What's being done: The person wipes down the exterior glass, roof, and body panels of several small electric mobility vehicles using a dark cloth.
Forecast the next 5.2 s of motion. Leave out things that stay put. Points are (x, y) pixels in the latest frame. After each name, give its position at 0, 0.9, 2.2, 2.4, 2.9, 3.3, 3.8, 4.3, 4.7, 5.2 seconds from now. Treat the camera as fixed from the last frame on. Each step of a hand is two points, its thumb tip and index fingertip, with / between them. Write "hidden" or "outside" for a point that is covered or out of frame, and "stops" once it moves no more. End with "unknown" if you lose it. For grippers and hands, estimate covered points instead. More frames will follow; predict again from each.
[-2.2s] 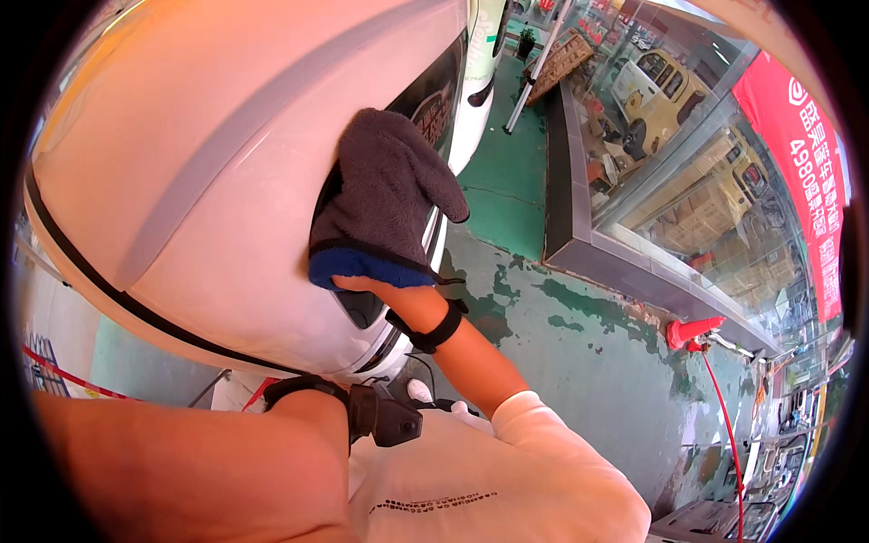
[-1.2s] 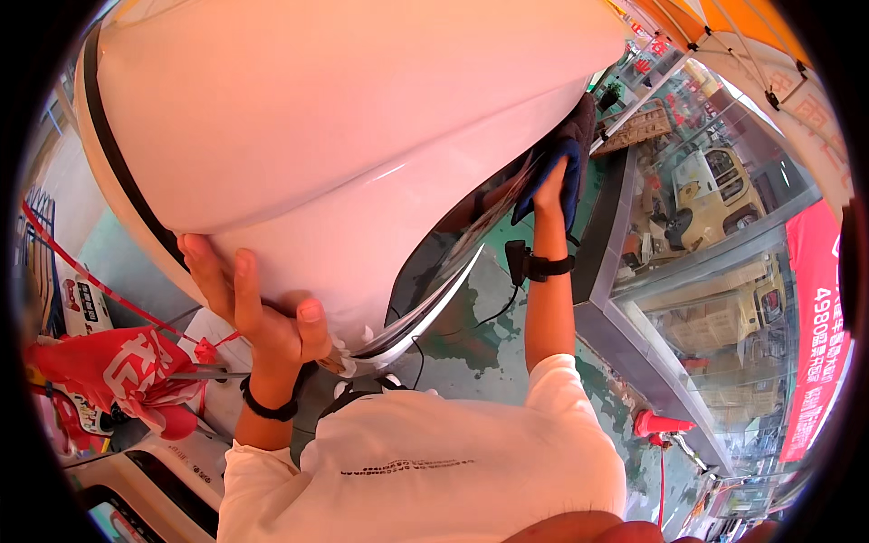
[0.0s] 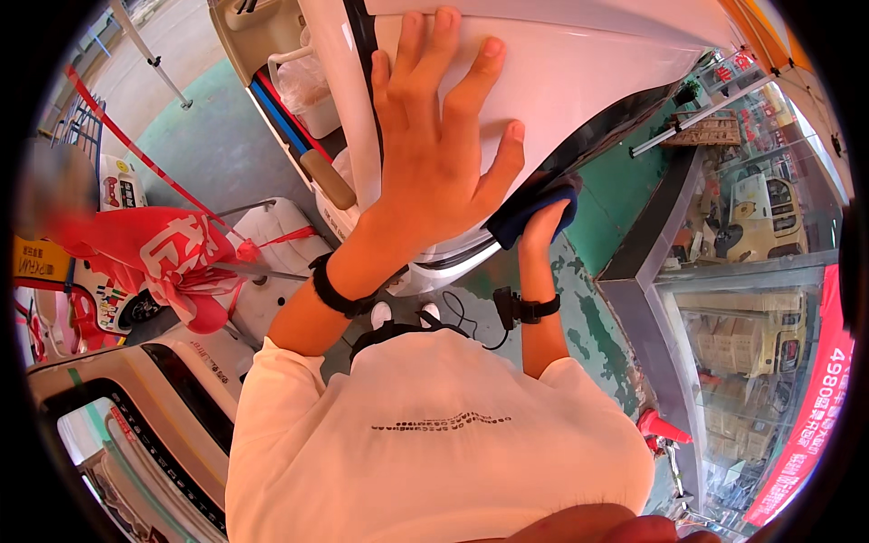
dark gray and blue cleaning cloth: (536, 204) (520, 164) (569, 139) (633, 136) (642, 102) (643, 80) (603, 125) (547, 188) (513, 224) (520, 197)
left hand: (513, 126)/(514, 49) outside outside (624, 530)/(626, 532) (706, 428)/(706, 427) (745, 384)/(745, 377) (787, 409)/(782, 408) (786, 368)/(775, 367) (549, 313)/(547, 308) (498, 229)/(498, 220)
right hand: (571, 191)/(543, 177) (451, 179)/(461, 147) (550, 150)/(614, 106) (617, 130)/(683, 106) (636, 98)/(676, 88) (651, 69)/(661, 61) (611, 111)/(601, 99) (550, 180)/(544, 182) (505, 230)/(494, 225) (523, 205)/(522, 191)

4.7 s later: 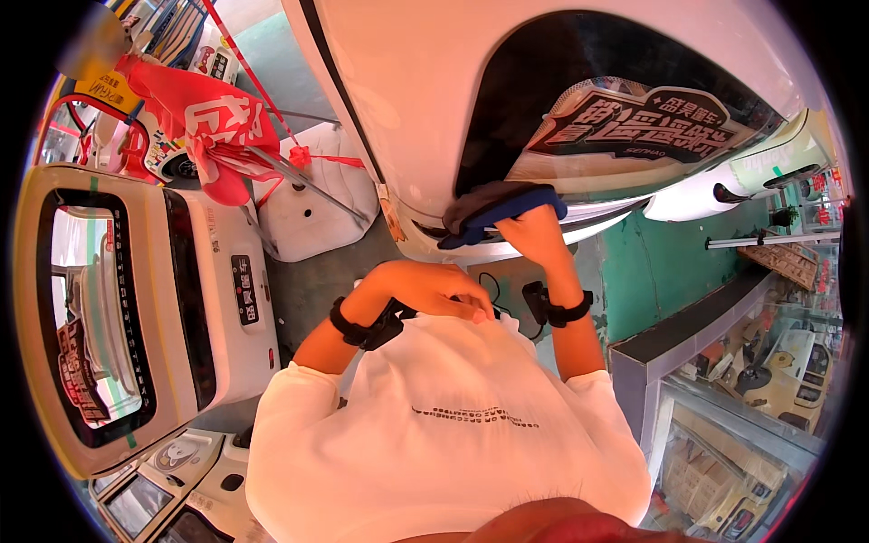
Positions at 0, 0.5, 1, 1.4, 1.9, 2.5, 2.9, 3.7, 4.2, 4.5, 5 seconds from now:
dark gray and blue cleaning cloth: (500, 208) (489, 160) (444, 187) (557, 208) (515, 181) (410, 172) (199, 251) (156, 366) (140, 290) (118, 288) (142, 416)
left hand: (484, 320)/(491, 317) (452, 188)/(460, 180) (422, 200)/(428, 184) (528, 217)/(539, 200) (448, 217)/(455, 191) (387, 192)/(389, 168) (200, 266)/(197, 260) (169, 394)/(168, 397) (143, 310)/(151, 300) (127, 318)/(132, 310) (149, 425)/(151, 430)
right hand: (486, 209)/(477, 199) (486, 169)/(489, 151) (455, 246)/(448, 217) (563, 214)/(567, 204) (583, 178)/(602, 167) (405, 183)/(410, 161) (191, 241)/(178, 229) (142, 348)/(142, 351) (125, 272)/(130, 266) (106, 265)/(109, 265) (136, 399)/(138, 393)

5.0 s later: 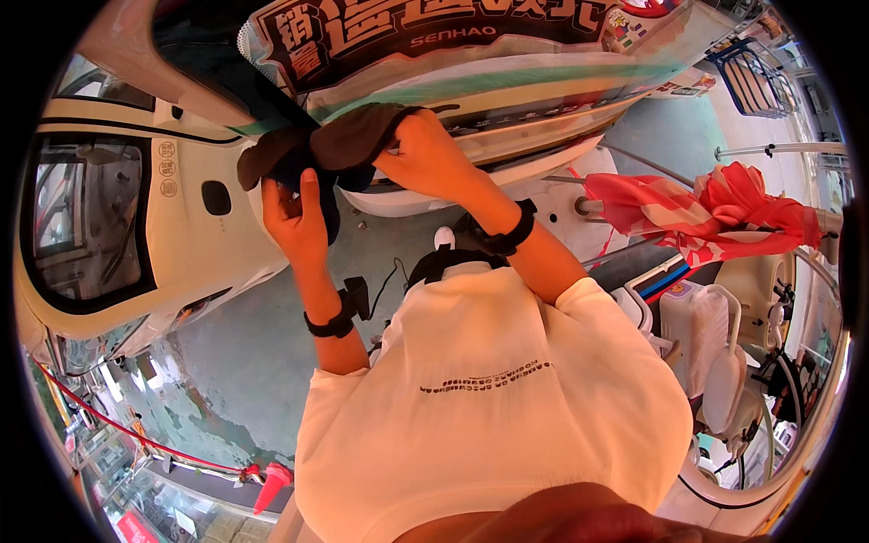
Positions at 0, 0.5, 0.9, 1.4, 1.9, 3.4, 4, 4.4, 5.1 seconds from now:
dark gray and blue cleaning cloth: (326, 152) (604, 89) (568, 105) (701, 61) (730, 46) (664, 10) (547, 19) (636, 55) (635, 10)
left hand: (311, 171)/(295, 165) (586, 148)/(596, 100) (521, 152)/(545, 115) (134, 148)/(123, 137) (128, 110)/(121, 84) (445, 90)/(444, 57) (541, 185)/(479, 39) (592, 183)/(577, 71) (546, 101)/(542, 14)
right hand: (373, 150)/(383, 142) (606, 96)/(605, 68) (508, 124)/(527, 93) (698, 45)/(700, 34) (745, 40)/(737, 22) outside outside (676, 7)/(674, 1) unknown

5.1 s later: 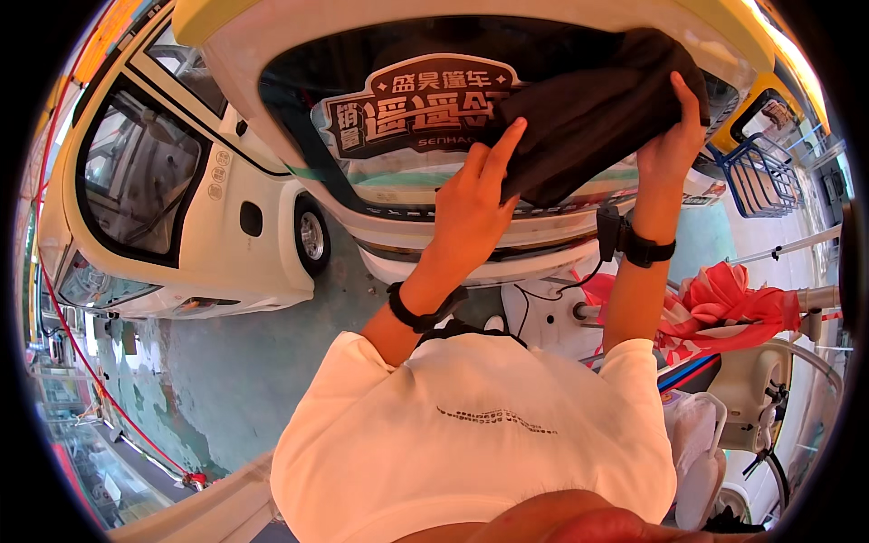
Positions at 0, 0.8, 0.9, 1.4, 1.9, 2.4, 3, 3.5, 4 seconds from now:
dark gray and blue cleaning cloth: (591, 119) (442, 132) (459, 114) (587, 119) (364, 117) (381, 209) (507, 222) (511, 227) (435, 228)
left hand: (519, 197)/(516, 127) (371, 198)/(357, 186) (376, 185)/(341, 164) (563, 113)/(580, 34) (362, 116)/(270, 74) (366, 203)/(319, 160) (499, 192)/(516, 181) (468, 228)/(490, 219) (354, 223)/(357, 226)
right hand: (669, 76)/(671, 56) (492, 105)/(480, 65) (565, 72)/(546, 46) (611, 145)/(630, 119) (351, 167)/(356, 127) (394, 246)/(380, 217) (527, 257)/(534, 235) (528, 246)/(533, 229) (484, 227)/(480, 227)

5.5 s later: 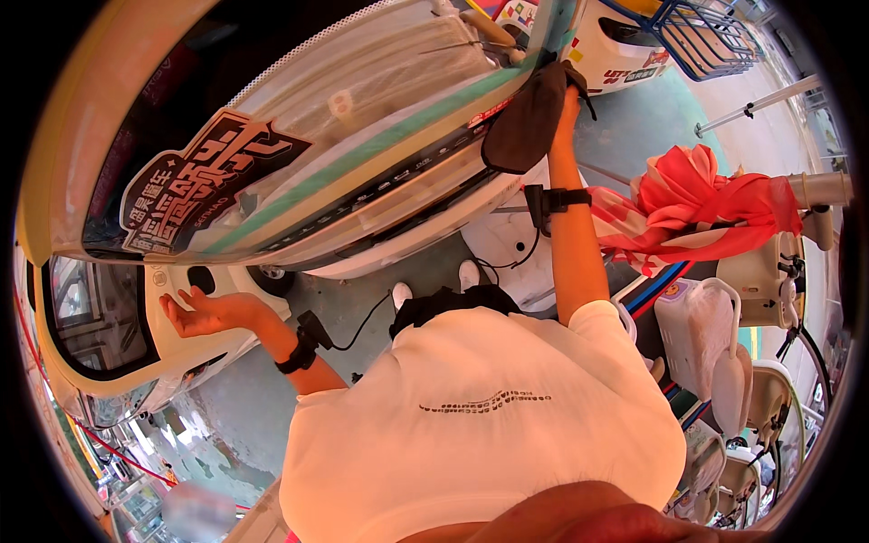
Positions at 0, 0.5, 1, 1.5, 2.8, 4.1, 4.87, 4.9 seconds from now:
dark gray and blue cleaning cloth: (532, 117) (411, 212) (495, 368) (491, 372) (182, 265) (128, 310) (114, 261) (112, 264)
left hand: (186, 291)/(175, 300) (379, 259)/(387, 247) (457, 376)/(485, 357) (460, 353)/(476, 344) (175, 270)/(154, 259) (119, 368)/(112, 354) (84, 368)/(69, 356) (86, 368)/(71, 356)
right hand: (546, 79)/(555, 80) (399, 219)/(409, 228) (488, 367)/(514, 367) (505, 382)/(525, 383) (187, 280)/(162, 280) (133, 327)/(129, 317) (99, 259)/(101, 248) (98, 260)/(100, 250)

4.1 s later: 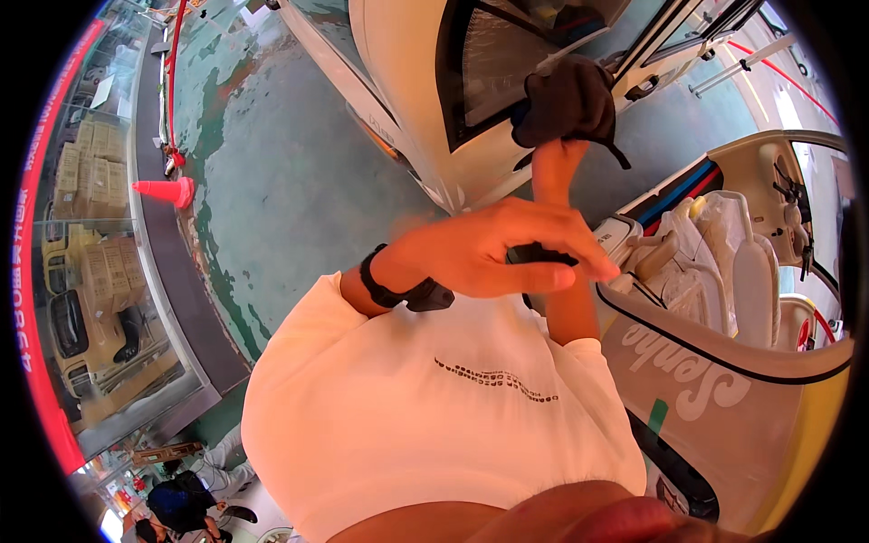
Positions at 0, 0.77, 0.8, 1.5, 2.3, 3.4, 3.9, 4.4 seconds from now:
dark gray and blue cleaning cloth: (570, 106) (616, 39) (613, 36) (409, 121) (365, 99) (300, 34) (309, 25) outside
left hand: (570, 279)/(616, 275) (710, 344)/(790, 338) (702, 334)/(784, 326) (402, 215)/(411, 155) (387, 137)/(403, 159) (278, 57)/(298, 35) (290, 31)/(312, 34) outside
right hand: (533, 108)/(546, 91) (635, 17)/(640, 18) (635, 16)/(640, 17) (404, 141)/(365, 118) (347, 120)/(352, 74) (292, 47)/(288, 26) (313, 28)/(320, 9) outside

